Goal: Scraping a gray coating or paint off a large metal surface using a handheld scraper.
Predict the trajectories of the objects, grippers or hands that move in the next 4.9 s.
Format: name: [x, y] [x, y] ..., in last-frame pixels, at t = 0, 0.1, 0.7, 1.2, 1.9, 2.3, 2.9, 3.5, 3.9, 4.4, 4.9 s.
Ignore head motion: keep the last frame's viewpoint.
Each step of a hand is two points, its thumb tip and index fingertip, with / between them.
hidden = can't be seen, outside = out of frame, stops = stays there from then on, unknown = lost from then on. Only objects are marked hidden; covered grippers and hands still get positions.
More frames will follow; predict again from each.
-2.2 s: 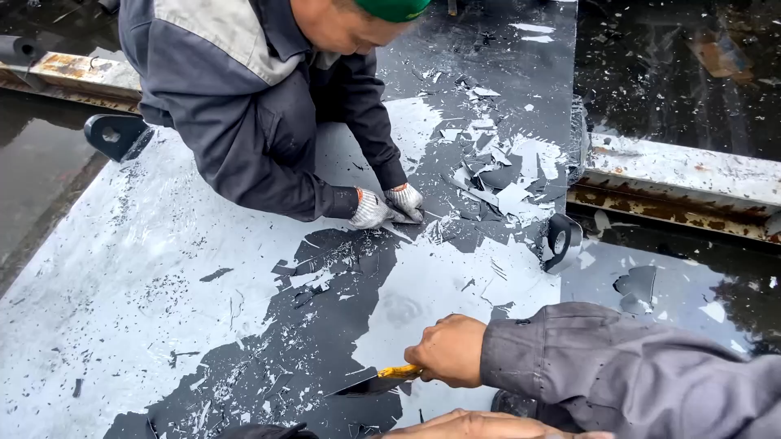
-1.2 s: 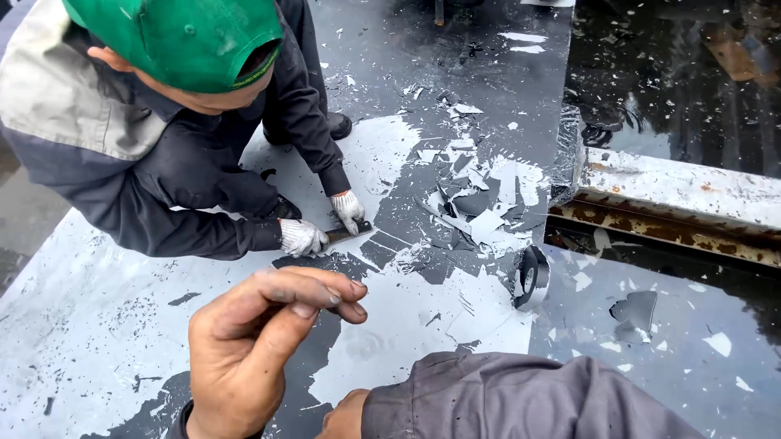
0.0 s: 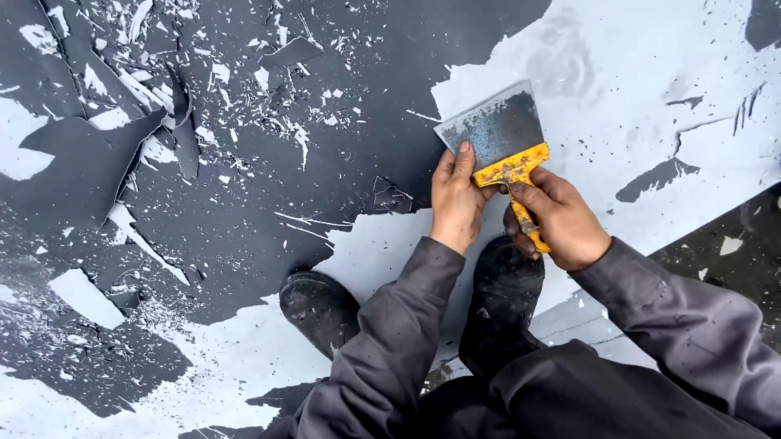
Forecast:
yellow-handled metal scraper: [509, 163] [511, 157] [422, 94] [512, 221] [571, 162] [561, 186] [545, 213] [562, 162] [525, 165] [506, 132] [492, 125]
left hand: [463, 147]/[479, 142] [465, 141]/[481, 137] [381, 90]/[401, 94] [467, 206]/[473, 200] [435, 319]/[446, 290] [482, 265]/[489, 248] [515, 250]/[514, 238] [530, 370]/[567, 358] [549, 424]/[535, 421] [443, 130]/[466, 133] [433, 113]/[450, 115]
right hand: [518, 188]/[504, 190] [521, 181]/[508, 182] [430, 126]/[427, 128] [518, 249]/[508, 242] [570, 173]/[561, 163] [562, 198]/[551, 196] [553, 213]/[546, 216] [553, 178]/[546, 174] [524, 178]/[512, 179] [511, 142]/[499, 148] [489, 129]/[481, 140]

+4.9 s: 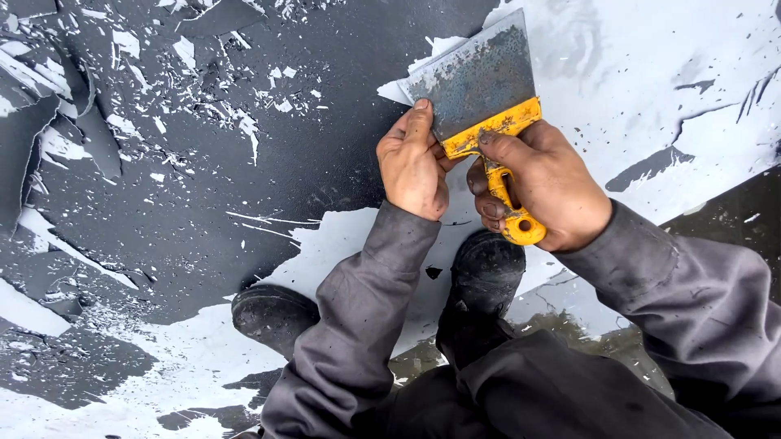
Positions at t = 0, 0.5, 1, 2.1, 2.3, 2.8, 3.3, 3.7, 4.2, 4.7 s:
yellow-handled metal scraper: [491, 126] [492, 167] [544, 95] [405, 186] [401, 269] [432, 56] [406, 48] [449, 192] [412, 60] [330, 88]
left hand: [419, 102]/[440, 104] [437, 162]/[450, 175] [437, 144]/[397, 107] [373, 215]/[349, 158] [376, 276]/[356, 245] [417, 84]/[382, 38] [406, 101]/[348, 82] [431, 217]/[396, 196] [397, 108]/[346, 109] [361, 121]/[309, 121]
right hand: [489, 137]/[477, 146] [491, 187]/[480, 177] [544, 129]/[560, 77] [418, 208]/[425, 167] [418, 277]/[412, 242] unknown

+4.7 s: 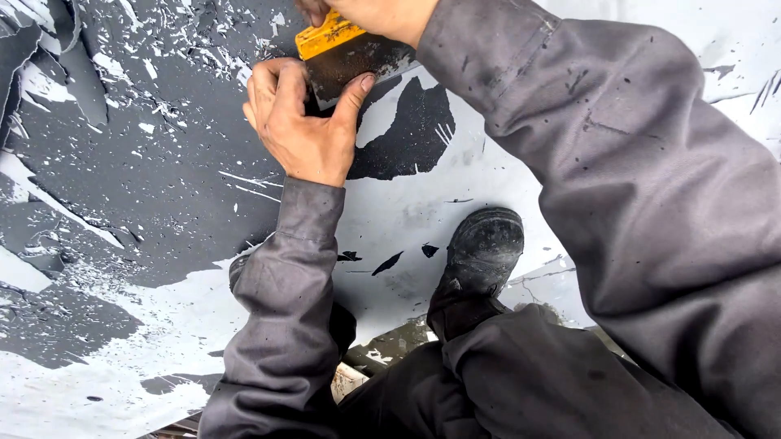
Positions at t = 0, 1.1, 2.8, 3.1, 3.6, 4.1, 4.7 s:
yellow-handled metal scraper: [342, 43] [396, 55] [443, 82] [455, 80] [481, 57] [457, 78] [467, 64]
left hand: [375, 79]/[318, 76] [398, 111]/[350, 91] [447, 94]/[434, 46] [448, 122]/[438, 70] [466, 98]/[457, 37] [458, 104]/[440, 65] [466, 98]/[456, 41]
right hand: outside/[315, 23] outside/[405, 18] unknown

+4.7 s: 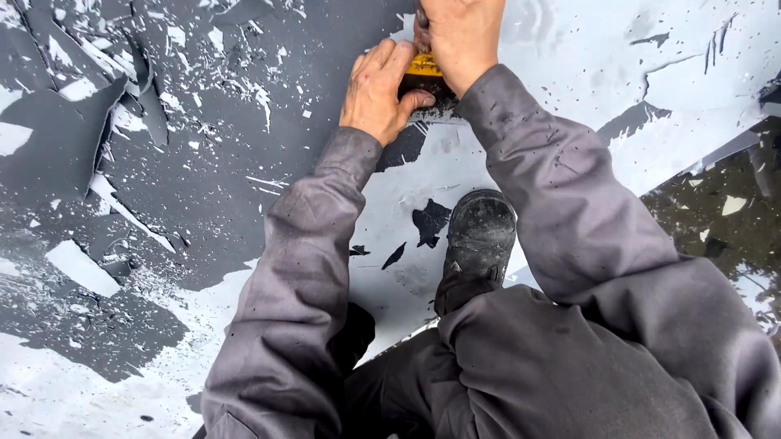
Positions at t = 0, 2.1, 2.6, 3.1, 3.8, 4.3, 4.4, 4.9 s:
yellow-handled metal scraper: [425, 68] [425, 46] [366, 133] [338, 114] [333, 111] [332, 103] [336, 106] [338, 102]
left hand: [431, 95]/[412, 53] [410, 80]/[394, 37] [274, 156]/[240, 149] [282, 164]/[253, 156] stops
right hand: outside/[429, 17] outside/[457, 22] [340, 61]/[354, 76] [308, 51]/[328, 68] [305, 49]/[327, 58] [307, 50]/[330, 59] [308, 49]/[332, 61] [309, 63]/[338, 74]

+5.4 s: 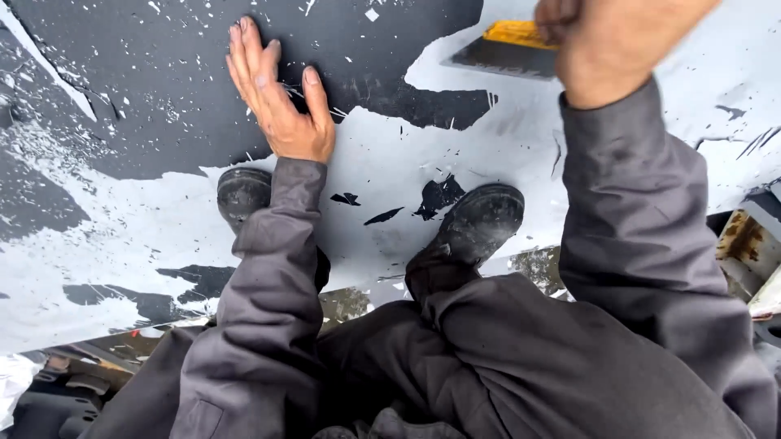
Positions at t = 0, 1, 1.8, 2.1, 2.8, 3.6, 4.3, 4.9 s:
yellow-handled metal scraper: [520, 35] [539, 44] [529, 70] [484, 135] [492, 100] [557, 60] [524, 43] [499, 44]
left hand: [310, 81]/[279, 54] [307, 70]/[275, 42] [306, 88]/[277, 61] [305, 86]/[273, 59] [307, 65]/[279, 35] [306, 76]/[275, 47] [307, 70]/[278, 43] [303, 65]/[272, 36]
right hand: outside/[572, 32] outside outside [566, 23]/[584, 50] outside/[591, 23] outside/[646, 8] outside outside

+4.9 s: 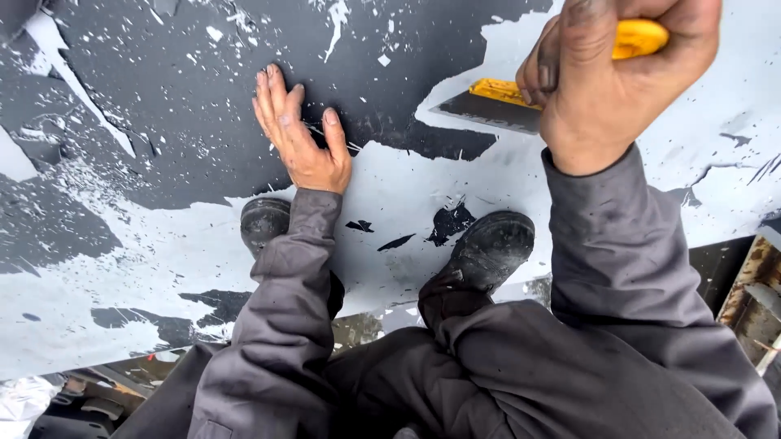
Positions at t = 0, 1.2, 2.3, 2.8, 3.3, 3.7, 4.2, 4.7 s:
yellow-handled metal scraper: [509, 94] [442, 238] [479, 158] [447, 229] [449, 221] [444, 220] [447, 232] [444, 222]
left hand: [330, 106]/[303, 82] [435, 198]/[445, 192] [495, 98]/[487, 107] [434, 185]/[443, 183] [438, 173]/[441, 172] [441, 169]/[443, 173] [443, 180]/[449, 181] [438, 171]/[443, 176]
right hand: [540, 21]/[569, 53] [510, 253]/[516, 249] [509, 140]/[492, 153] [454, 214]/[464, 197] [456, 201]/[467, 187] [454, 198]/[465, 187] [463, 212]/[474, 194] [455, 202]/[464, 189]

